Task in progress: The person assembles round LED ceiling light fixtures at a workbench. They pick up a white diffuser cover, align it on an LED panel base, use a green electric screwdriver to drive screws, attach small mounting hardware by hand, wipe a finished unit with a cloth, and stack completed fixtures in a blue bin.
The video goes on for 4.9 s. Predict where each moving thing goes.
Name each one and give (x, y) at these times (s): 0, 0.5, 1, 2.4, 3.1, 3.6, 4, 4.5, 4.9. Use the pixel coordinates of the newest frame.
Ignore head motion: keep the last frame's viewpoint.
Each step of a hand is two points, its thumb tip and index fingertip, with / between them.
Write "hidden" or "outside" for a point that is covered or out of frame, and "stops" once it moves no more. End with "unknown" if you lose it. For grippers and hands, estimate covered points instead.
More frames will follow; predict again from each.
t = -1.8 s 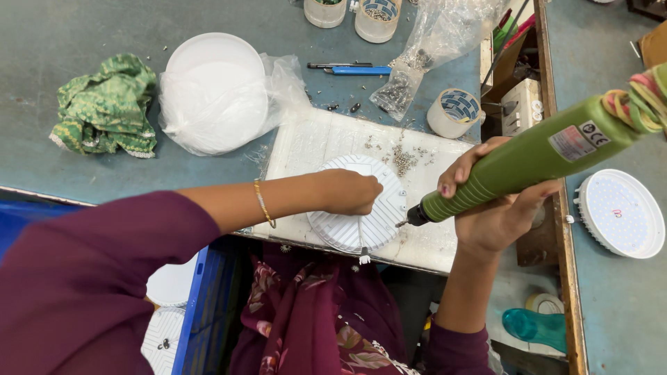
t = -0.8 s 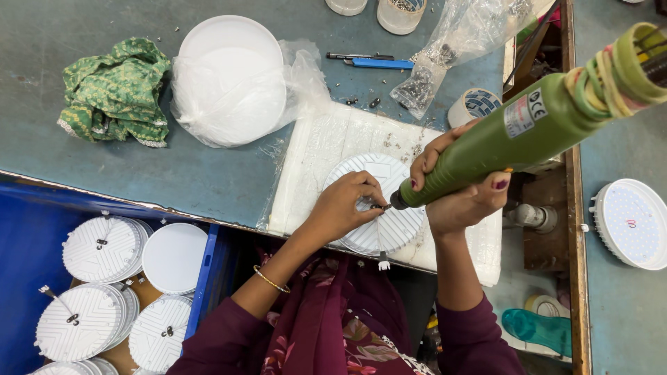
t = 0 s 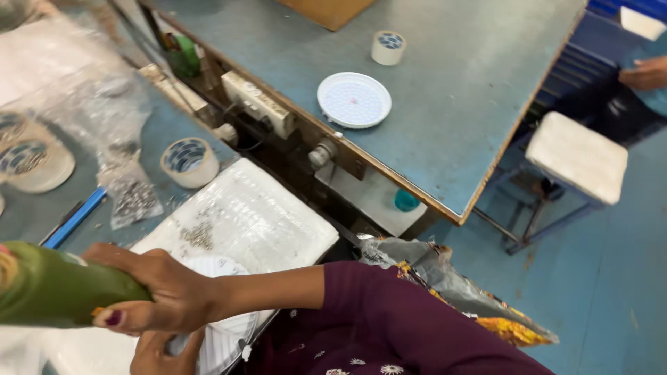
green electric screwdriver: (57, 292) (135, 204) (158, 208) (147, 89) stops
left hand: (201, 328)/(184, 313) (200, 321)/(191, 316) (196, 330)/(200, 302) (167, 328)/(155, 312) (209, 321)/(199, 320) (213, 320)/(206, 317) (215, 317)/(206, 317) (212, 321)/(203, 323) (212, 322)/(203, 321)
right hand: (120, 316)/(100, 285) (161, 239)/(125, 214) (183, 240)/(138, 214) (204, 319)/(199, 313) (216, 318)/(211, 305) (218, 318)/(217, 305) (213, 318)/(192, 303) (201, 322)/(176, 311) (202, 327)/(179, 307)

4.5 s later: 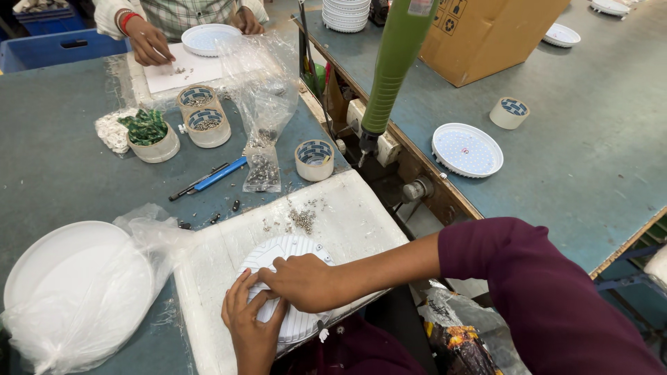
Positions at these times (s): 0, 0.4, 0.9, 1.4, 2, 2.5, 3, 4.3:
green electric screwdriver: (399, 52) (399, 52) (399, 52) (399, 52) (399, 52) (399, 52) (399, 52) (369, 140)
left hand: (287, 300)/(279, 298) (288, 301)/(279, 296) (294, 298)/(287, 294) (298, 292)/(291, 286) (300, 291)/(293, 286) (300, 290)/(295, 285) stops
right hand: (282, 295)/(265, 277) (280, 301)/(268, 275) (296, 293)/(266, 261) (310, 285)/(306, 275) (311, 278)/(309, 272) (313, 276)/(305, 270) (315, 270)/(309, 267) (414, 110)/(409, 113)

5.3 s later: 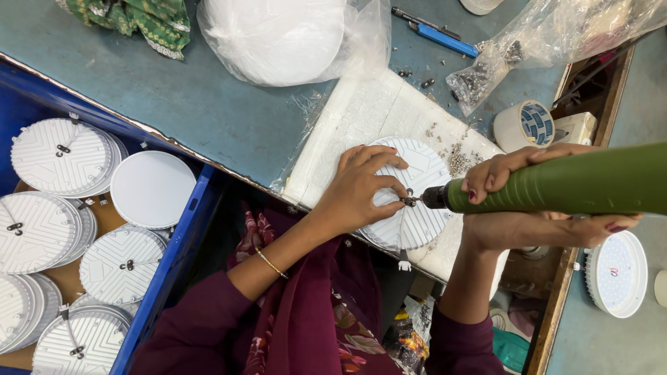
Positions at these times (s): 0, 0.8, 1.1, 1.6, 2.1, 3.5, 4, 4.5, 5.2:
green electric screwdriver: (584, 182) (603, 187) outside outside outside outside outside outside outside
small black cable clamp: (410, 198) (409, 199) (410, 194) (404, 191) (424, 106) (419, 75) (420, 76) (423, 77) (429, 76)
left hand: (399, 208)/(398, 202) (397, 208)/(397, 202) (411, 193)/(408, 188) (392, 195)/(394, 186) (423, 108)/(426, 100) (414, 75)/(414, 67) (415, 74)/(416, 66) (420, 75)/(421, 67) (437, 72)/(433, 64)
right hand: (618, 252)/(528, 170) (615, 244)/(523, 175) outside outside/(646, 222) outside/(647, 108) (567, 11)/outside (576, 8)/outside outside outside

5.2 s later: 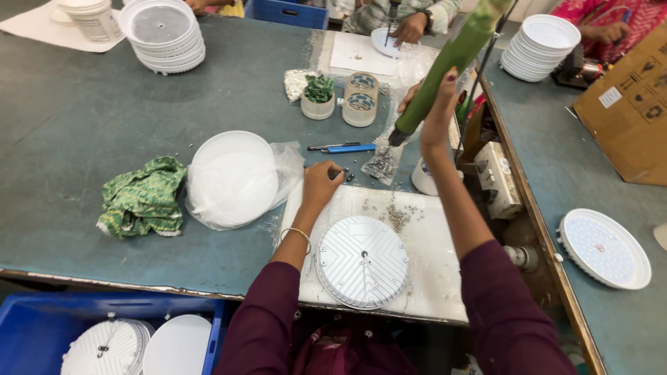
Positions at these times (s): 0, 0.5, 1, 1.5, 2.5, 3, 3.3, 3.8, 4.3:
green electric screwdriver: (440, 75) (618, 136) stops
small black cable clamp: (346, 172) (358, 180) (356, 271) (355, 296) (403, 306) (411, 315) (405, 296) (400, 313) (395, 309)
left hand: (350, 167)/(344, 164) (353, 186)/(350, 183) (337, 280)/(338, 269) (331, 301)/(336, 292) (400, 309)/(399, 306) (399, 313)/(404, 311) (401, 299)/(401, 296) (395, 318)/(395, 312) (392, 316)/(390, 309)
right hand: (456, 74)/(421, 84) (427, 209)/(456, 182) (375, 277)/(374, 271) (383, 305)/(385, 295) (411, 313)/(408, 306) (416, 327)/(420, 315) (411, 304)/(409, 300) (405, 326)/(408, 312) (401, 319)/(402, 306)

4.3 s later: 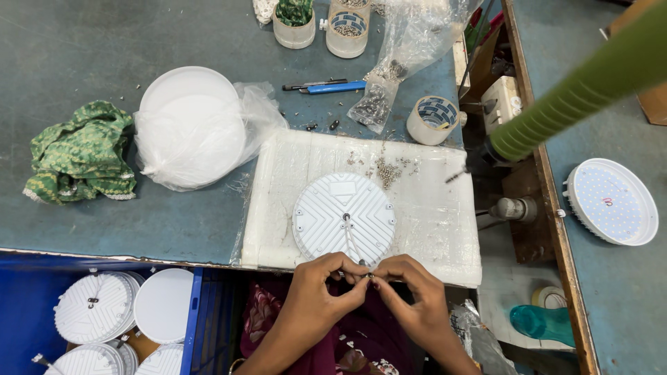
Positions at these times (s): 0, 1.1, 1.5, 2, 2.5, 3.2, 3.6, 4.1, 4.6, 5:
small black cable clamp: (370, 276) (375, 284) (343, 241) (333, 222) (332, 219) (359, 236) (365, 246) (367, 238) (370, 224) (375, 209)
left hand: (365, 285)/(363, 277) (368, 297)/(368, 287) (335, 248)/(338, 241) (326, 230)/(329, 222) (323, 226)/(325, 217) (347, 251)/(348, 237) (351, 260)/(356, 246) (354, 250)/(357, 237) (359, 231)/(363, 221) (340, 244)/(360, 227)
right hand: (377, 284)/(378, 271) (384, 298)/(385, 285) (408, 224)/(410, 216) (386, 142)/(386, 135) (375, 183)/(373, 182) (370, 243)/(371, 233) (374, 250)/(374, 240) (373, 240)/(374, 234) (379, 231)/(379, 216) (381, 220)/(380, 206)

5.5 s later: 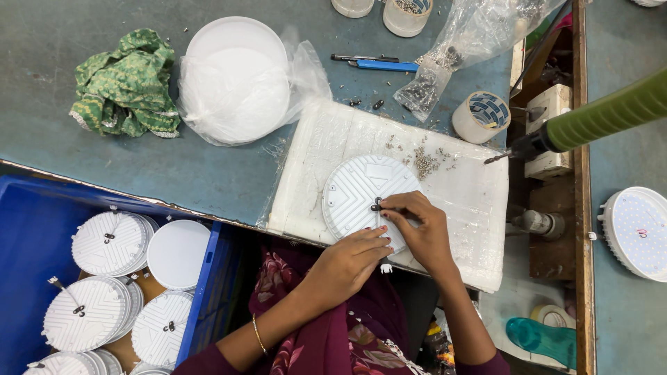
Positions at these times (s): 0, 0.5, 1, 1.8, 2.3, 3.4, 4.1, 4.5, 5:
green electric screwdriver: (615, 115) (615, 115) (615, 115) (615, 115) (625, 153) (465, 155) (460, 166) (455, 172) (443, 164)
left hand: (376, 262)/(389, 251) (373, 209)/(378, 202) (370, 212)/(373, 206) (379, 210)/(375, 206) (378, 213)/(374, 208) stops
right hand: (386, 214)/(384, 203) (389, 213)/(388, 206) (391, 212)/(387, 205) (505, 213)/(498, 188) outside/(629, 125) (553, 203)/(464, 170) (553, 223)/(463, 178) (542, 215)/(455, 172) (528, 210)/(451, 169)

